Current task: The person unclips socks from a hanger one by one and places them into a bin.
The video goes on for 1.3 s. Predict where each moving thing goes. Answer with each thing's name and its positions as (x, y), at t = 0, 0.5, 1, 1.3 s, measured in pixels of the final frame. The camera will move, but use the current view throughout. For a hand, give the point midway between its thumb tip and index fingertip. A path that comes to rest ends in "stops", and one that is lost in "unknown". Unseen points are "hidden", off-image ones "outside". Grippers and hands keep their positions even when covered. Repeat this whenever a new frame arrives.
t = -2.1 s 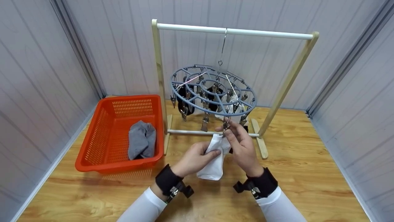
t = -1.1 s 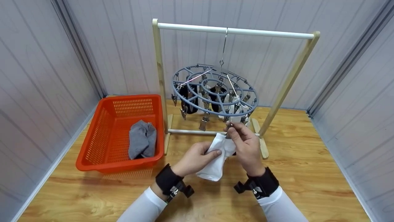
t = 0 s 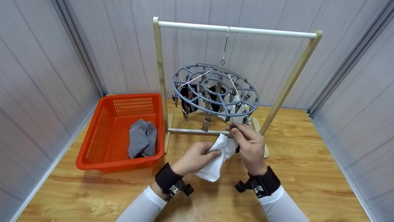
white sock: (216, 158) (212, 160) (210, 158) (204, 154)
left hand: (219, 154) (213, 153) (210, 151) (204, 146)
right hand: (229, 125) (226, 126) (235, 124) (247, 118)

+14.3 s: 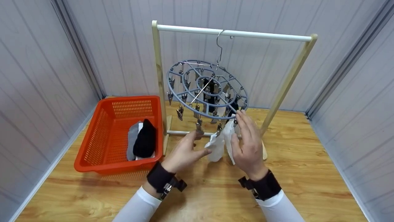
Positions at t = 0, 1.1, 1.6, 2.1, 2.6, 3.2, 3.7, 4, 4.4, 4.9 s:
white sock: (215, 148) (209, 154) stops
left hand: (206, 140) (208, 146) (211, 146) (212, 147) stops
right hand: (234, 122) (231, 129) (227, 128) (224, 126) (221, 126) (220, 130) (222, 129) (221, 130) (225, 129) (227, 129)

